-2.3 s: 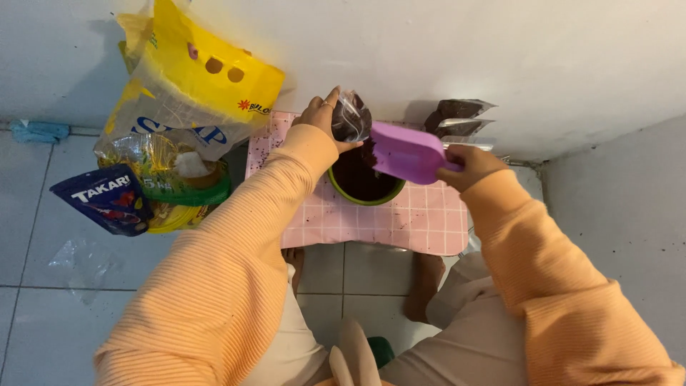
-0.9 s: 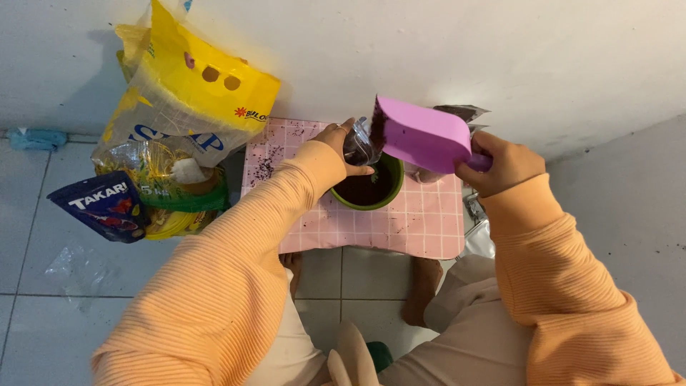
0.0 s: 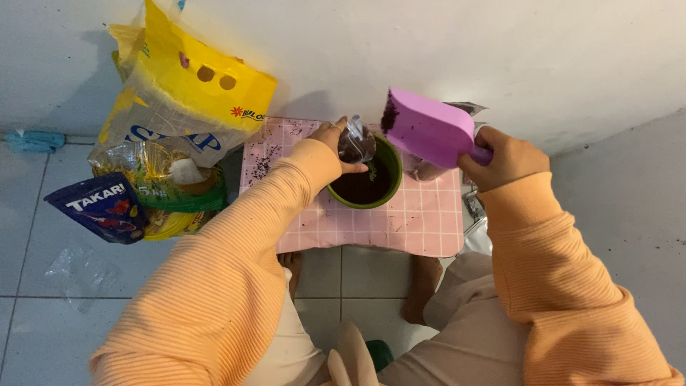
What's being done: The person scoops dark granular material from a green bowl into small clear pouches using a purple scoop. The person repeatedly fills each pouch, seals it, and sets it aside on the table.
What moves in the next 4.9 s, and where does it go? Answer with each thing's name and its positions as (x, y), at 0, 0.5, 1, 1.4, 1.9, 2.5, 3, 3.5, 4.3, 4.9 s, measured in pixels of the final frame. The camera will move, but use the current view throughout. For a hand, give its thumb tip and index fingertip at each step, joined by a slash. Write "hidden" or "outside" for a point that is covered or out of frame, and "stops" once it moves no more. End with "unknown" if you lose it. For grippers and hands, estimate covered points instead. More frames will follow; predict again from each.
purple plastic scoop: (432, 129) (388, 182) (449, 220) stops
clear zip pouch of dark granules: (357, 142) (353, 134) (352, 104) (401, 79) (396, 104) (404, 109) (399, 77) (430, 68) (369, 43) (389, 49)
left hand: (366, 169)/(343, 119) (367, 158)/(345, 108) (392, 116)/(342, 85) (374, 115)/(361, 103) (375, 114)/(363, 116) (397, 99)/(389, 107) (351, 88)/(367, 104) (399, 95)/(406, 79) (361, 150)/(331, 67) (353, 73)/(350, 58)
right hand: (463, 158)/(483, 158) (397, 164)/(411, 174) (354, 147)/(369, 121) (388, 106)/(405, 110) (391, 125)/(403, 125) (414, 97)/(416, 103) (439, 91)/(434, 88) (431, 98)/(432, 92) (425, 103)/(489, 63) (420, 97)/(436, 55)

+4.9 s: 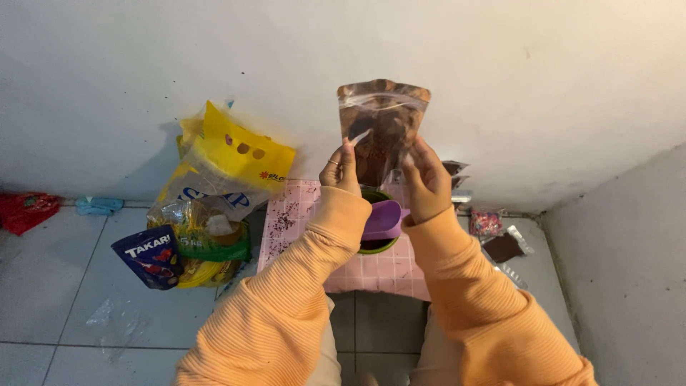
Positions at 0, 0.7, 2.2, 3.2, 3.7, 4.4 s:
clear zip pouch of dark granules: (381, 131) (416, 121) (401, 130) (392, 127) (343, 158) (348, 152)
left hand: (354, 148)/(353, 138) (383, 165)/(365, 132) (361, 151)/(367, 145) (402, 163)/(364, 130) (382, 153)/(307, 132) (364, 158)/(344, 143)
right hand: (407, 162)/(415, 133) (429, 150)/(425, 149) (421, 173)/(463, 129) (373, 176)/(387, 153) (362, 205)/(373, 178) (356, 208)/(355, 176)

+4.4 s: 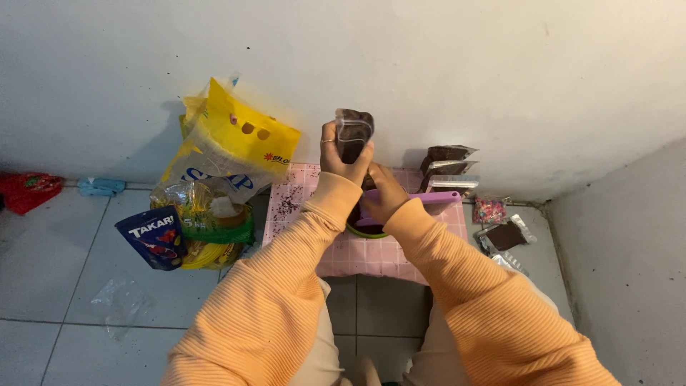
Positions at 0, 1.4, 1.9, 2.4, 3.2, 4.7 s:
purple plastic scoop: (375, 210) (379, 193) (374, 189) (371, 194) (377, 203) (410, 164)
clear zip pouch of dark granules: (354, 135) (299, 163) (321, 161) (324, 163) (331, 173) (361, 184)
left hand: (371, 141)/(351, 125) (317, 149)/(300, 139) (330, 175)/(312, 147) (335, 176)/(320, 145) (338, 189)/(327, 159) (365, 200)/(362, 171)
right hand: (360, 194)/(361, 161) (401, 207)/(416, 197) (411, 201)/(419, 197) (415, 210)/(413, 202) (408, 223)/(421, 215) (460, 192)/(464, 194)

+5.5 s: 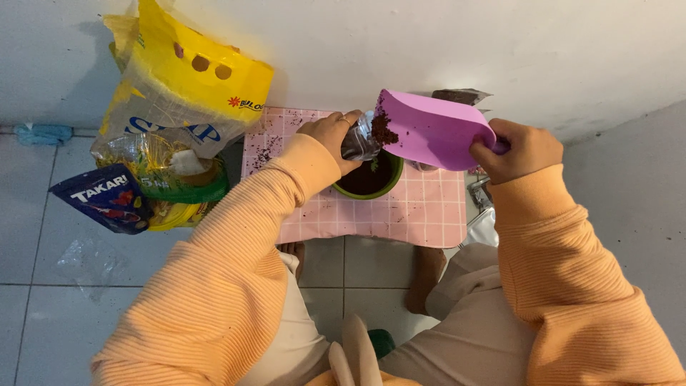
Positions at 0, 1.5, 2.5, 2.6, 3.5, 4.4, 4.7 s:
purple plastic scoop: (434, 131) (433, 132) (426, 131) (427, 130) (434, 122) (385, 161) (375, 169)
clear zip pouch of dark granules: (361, 138) (363, 140) (362, 138) (362, 138) (361, 134) (353, 130) (350, 130)
left hand: (361, 164)/(360, 113) (364, 165)/(362, 115) (369, 163)/(356, 118) (370, 163)/(356, 119) (366, 159)/(351, 115) (357, 150)/(343, 115) (353, 150)/(339, 115)
right hand: (485, 146)/(504, 155) (484, 146)/(502, 156) (478, 145)/(496, 157) (478, 147)/(495, 160) (478, 138)/(494, 149) (408, 165)/(419, 165) (397, 174)/(409, 174)

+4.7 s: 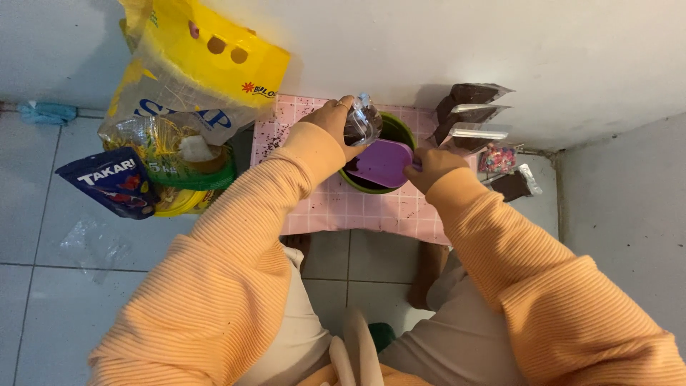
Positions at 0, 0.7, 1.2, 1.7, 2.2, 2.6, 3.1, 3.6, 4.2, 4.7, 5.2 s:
purple plastic scoop: (384, 163) (382, 163) (382, 159) (400, 156) (465, 132) (471, 129) (454, 135) stops
clear zip pouch of dark granules: (362, 121) (359, 120) (354, 119) (352, 119) (362, 130) (365, 132) (370, 139) (371, 141) stops
left hand: (364, 142)/(351, 105) (362, 143)/(349, 104) (357, 141)/(344, 100) (356, 141)/(343, 100) (371, 154)/(361, 106) (368, 159)/(375, 115) (375, 162)/(372, 110) (372, 168)/(375, 112) (372, 169)/(378, 116) stops
right hand: (406, 169)/(418, 169) (407, 173)/(415, 177) (408, 171)/(415, 174) (430, 173)/(433, 175) (503, 157)/(504, 152) (514, 152)/(504, 151) (495, 153)/(495, 150) (493, 154)/(498, 150) (501, 154)/(492, 150) (501, 151)/(496, 154) (502, 151)/(502, 161)

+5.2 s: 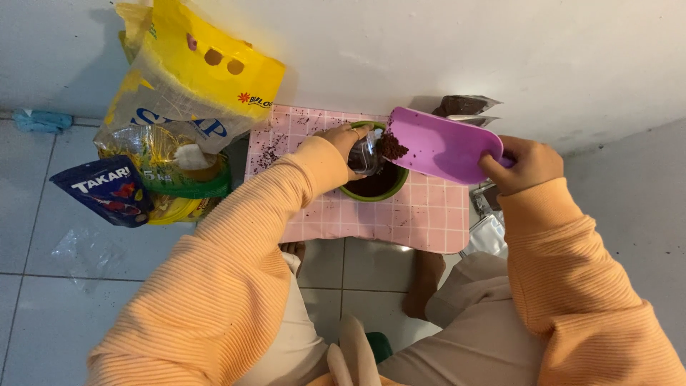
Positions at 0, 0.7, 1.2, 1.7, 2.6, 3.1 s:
right hand: (489, 158)/(490, 168) (492, 160)/(493, 167) (490, 161)/(499, 171) (489, 158)/(492, 164) (491, 159)/(504, 171) (490, 158)/(506, 169)

